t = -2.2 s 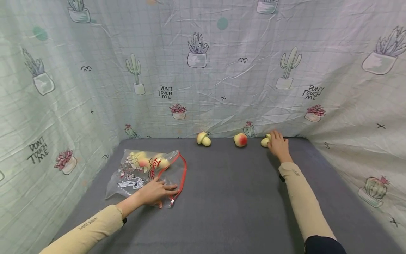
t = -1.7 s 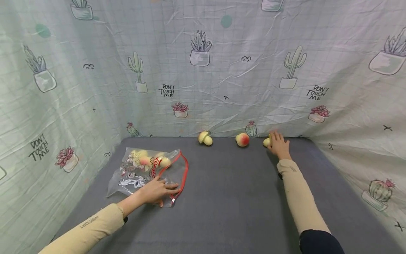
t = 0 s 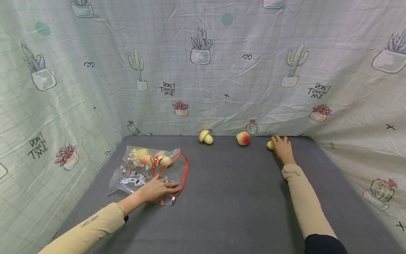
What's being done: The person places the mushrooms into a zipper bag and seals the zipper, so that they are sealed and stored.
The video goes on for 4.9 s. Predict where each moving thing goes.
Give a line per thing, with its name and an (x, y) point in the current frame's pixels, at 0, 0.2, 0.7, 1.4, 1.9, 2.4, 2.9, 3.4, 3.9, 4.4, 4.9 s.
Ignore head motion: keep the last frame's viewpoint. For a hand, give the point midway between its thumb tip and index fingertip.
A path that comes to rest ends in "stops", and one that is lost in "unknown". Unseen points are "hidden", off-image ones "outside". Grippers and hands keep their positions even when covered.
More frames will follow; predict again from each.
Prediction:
yellow toy mushroom with reddish cap: (273, 144) (273, 144) (272, 146) (267, 151) (258, 155) (244, 160) (228, 165) (218, 166) (204, 165) (194, 165) (185, 165)
right hand: (273, 144) (272, 143) (270, 147) (263, 154) (253, 158) (239, 163) (224, 169) (214, 170) (204, 170) (196, 170) (187, 170)

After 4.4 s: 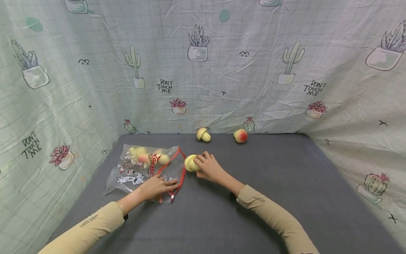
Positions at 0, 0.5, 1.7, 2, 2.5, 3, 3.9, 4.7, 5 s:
yellow toy mushroom with reddish cap: (192, 163) (183, 164) (184, 164) (183, 165) (180, 167) (174, 167) (171, 162) stops
right hand: (194, 168) (186, 168) (183, 169) (183, 171) (184, 175) (179, 177) (173, 171) (176, 174) (177, 174)

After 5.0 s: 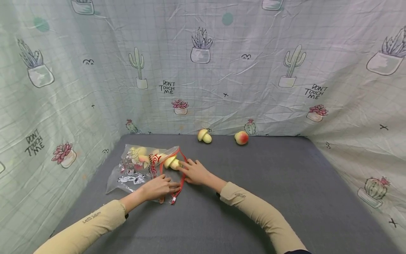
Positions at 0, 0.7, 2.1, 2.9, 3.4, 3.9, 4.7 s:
yellow toy mushroom with reddish cap: (172, 162) (171, 162) (166, 159) (166, 159) (166, 158) (166, 158) (162, 160)
right hand: (178, 174) (177, 173) (170, 170) (171, 171) (172, 170) stops

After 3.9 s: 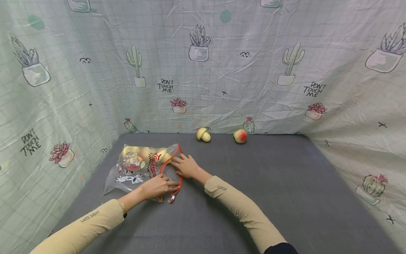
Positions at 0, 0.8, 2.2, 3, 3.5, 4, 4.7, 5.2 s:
right hand: (171, 168) (173, 170) (190, 163) (216, 146) (234, 136) (240, 135) (238, 137) (238, 141)

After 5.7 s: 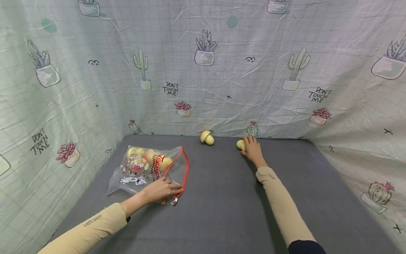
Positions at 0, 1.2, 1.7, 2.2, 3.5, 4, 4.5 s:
yellow toy mushroom with reddish cap: (243, 145) (244, 147) (239, 146) (235, 148) (216, 157) (208, 163) (199, 168)
right hand: (241, 145) (239, 148) (232, 147) (228, 148) (211, 159) (202, 165) (195, 170)

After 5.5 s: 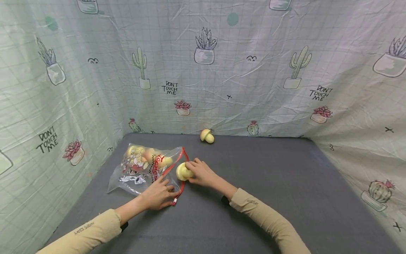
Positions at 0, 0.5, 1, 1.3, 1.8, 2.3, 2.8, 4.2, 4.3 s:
yellow toy mushroom with reddish cap: (185, 171) (180, 174) (179, 173) (178, 173) (178, 175) (177, 174) (175, 174) (167, 175) (167, 175)
right hand: (186, 175) (181, 175) (180, 175) (178, 175) (182, 179) (184, 183) (182, 183) (174, 185) (174, 185)

